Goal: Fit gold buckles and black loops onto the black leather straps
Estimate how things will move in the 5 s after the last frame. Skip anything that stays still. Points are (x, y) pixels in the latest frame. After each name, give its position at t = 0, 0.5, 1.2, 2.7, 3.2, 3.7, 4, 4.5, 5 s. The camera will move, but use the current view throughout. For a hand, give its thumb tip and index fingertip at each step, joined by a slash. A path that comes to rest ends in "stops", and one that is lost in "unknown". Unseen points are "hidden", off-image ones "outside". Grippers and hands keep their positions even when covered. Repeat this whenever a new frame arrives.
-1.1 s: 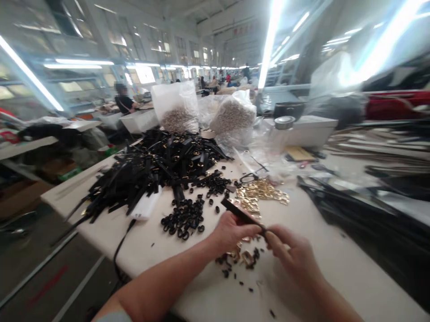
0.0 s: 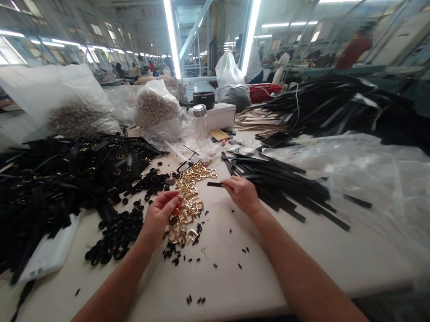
black leather strap: (225, 185) (205, 208) (205, 207) (207, 211) (208, 213) (214, 207) stops
small black loop: hidden hidden hidden hidden hidden hidden hidden (178, 202) (192, 202)
left hand: (180, 199)/(179, 194) (187, 206)/(185, 197) (187, 206)/(186, 195) (190, 206)/(188, 212) (177, 199)/(179, 206) (127, 230)/(125, 230) (134, 238)/(134, 237) (178, 205)/(176, 207) (191, 204)/(188, 204)
right hand: (224, 184)/(222, 185) (199, 212)/(198, 204) (197, 210)/(196, 206) (193, 214)/(193, 208) (197, 210)/(199, 213) (203, 205)/(206, 208) stops

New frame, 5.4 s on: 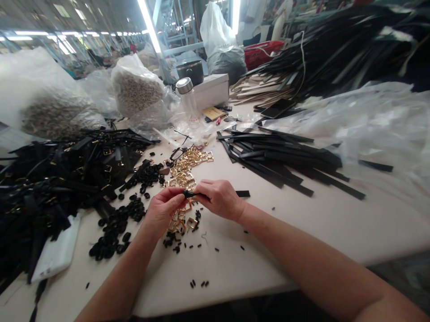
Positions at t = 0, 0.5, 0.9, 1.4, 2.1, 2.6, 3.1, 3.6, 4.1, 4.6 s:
black leather strap: (208, 195) (207, 199) (205, 198) (211, 191) (209, 194) (209, 195) (208, 193) (204, 197) (202, 197) (194, 201)
gold buckle: hidden hidden hidden hidden hidden (173, 196) (176, 192) (179, 193) (188, 195) (186, 197)
left hand: (186, 196)/(184, 192) (194, 202)/(190, 199) (183, 196)/(181, 199) (154, 204)/(152, 205) (182, 209)/(182, 206) (173, 197)/(173, 197) (177, 193)/(173, 189) (179, 192)/(174, 190) (187, 199)/(184, 193) (186, 198)/(183, 194)
right hand: (192, 197)/(197, 199) (189, 197)/(186, 184) (192, 201)/(195, 199) (197, 191)/(205, 195) (197, 195)/(201, 198) (196, 196)/(201, 200) (196, 193)/(195, 195) (191, 199)/(190, 201) (192, 198)/(189, 200) (186, 206)/(187, 205)

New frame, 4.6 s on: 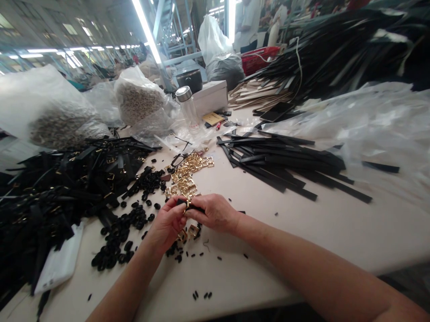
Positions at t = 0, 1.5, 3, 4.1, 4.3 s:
black leather strap: (195, 207) (189, 203) (184, 201) (189, 211) (191, 212)
right hand: (187, 213)/(188, 212) (197, 206)/(197, 211) (188, 208)/(190, 219) (193, 211)/(199, 215) (194, 209)/(203, 212)

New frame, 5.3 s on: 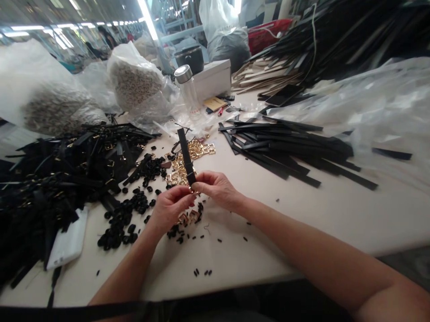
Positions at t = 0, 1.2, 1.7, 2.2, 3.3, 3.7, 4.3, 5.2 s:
black leather strap: (187, 159) (182, 171) (182, 168) (179, 169) (190, 189) (190, 187) (180, 177) (182, 173)
small black loop: hidden (161, 214) (179, 189) (179, 188) (187, 189) (189, 189) (190, 186) (192, 185)
left hand: (194, 196)/(192, 194) (163, 218)/(158, 220) (179, 188)/(176, 182) (179, 187)/(178, 183) (184, 190)/(185, 187) (187, 191)/(185, 187) stops
right hand: (191, 186)/(192, 186) (193, 192)/(195, 192) (192, 188)/(196, 188) (190, 190)/(193, 191) (193, 193)/(200, 196) (196, 195)/(200, 198) (194, 191)/(197, 193) (193, 190)/(194, 191)

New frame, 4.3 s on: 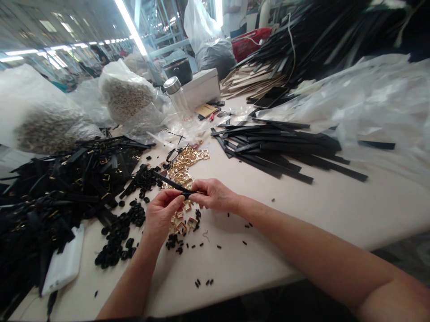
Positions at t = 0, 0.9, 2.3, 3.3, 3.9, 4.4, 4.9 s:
black leather strap: (175, 185) (176, 180) (178, 182) (187, 185) (185, 187) (168, 187) (166, 193)
small black loop: (186, 193) (187, 191) (191, 184) (189, 194) (191, 194) (184, 194) (182, 193)
left hand: (184, 197)/(180, 194) (186, 198)/(181, 192) (179, 192)/(180, 193) (185, 194)/(183, 200) (184, 195)/(183, 199) (173, 187)/(174, 187) (177, 192)/(176, 191)
right hand: (190, 198)/(193, 199) (189, 197)/(190, 197) (192, 190)/(195, 190) (188, 200)/(186, 193) (193, 198)/(191, 196) (192, 199)/(192, 200) (191, 194)/(188, 192)

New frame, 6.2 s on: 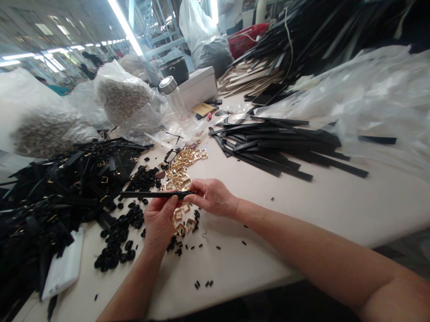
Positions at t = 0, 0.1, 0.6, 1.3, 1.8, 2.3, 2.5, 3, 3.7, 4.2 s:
black leather strap: (157, 194) (157, 195) (161, 194) outside hidden hidden hidden hidden hidden hidden
black leather strap: hidden hidden hidden hidden (227, 147) (222, 149) (216, 152) (181, 192) (194, 195) (183, 169)
left hand: (176, 195)/(174, 193) (178, 196)/(176, 193) (178, 194)/(180, 193) outside (145, 192)/(145, 185) (169, 194)/(174, 189) (170, 194)/(176, 191) (147, 194)/(157, 184) (168, 195)/(169, 185) (175, 204)/(176, 203)
right hand: (185, 199)/(192, 198) (185, 198)/(192, 197) (192, 182)/(193, 182) (199, 175)/(202, 177) (231, 153)/(228, 150) (227, 155)/(230, 151) (223, 157)/(226, 158) (176, 188)/(179, 196) (181, 201)/(179, 196) (182, 180)/(180, 180)

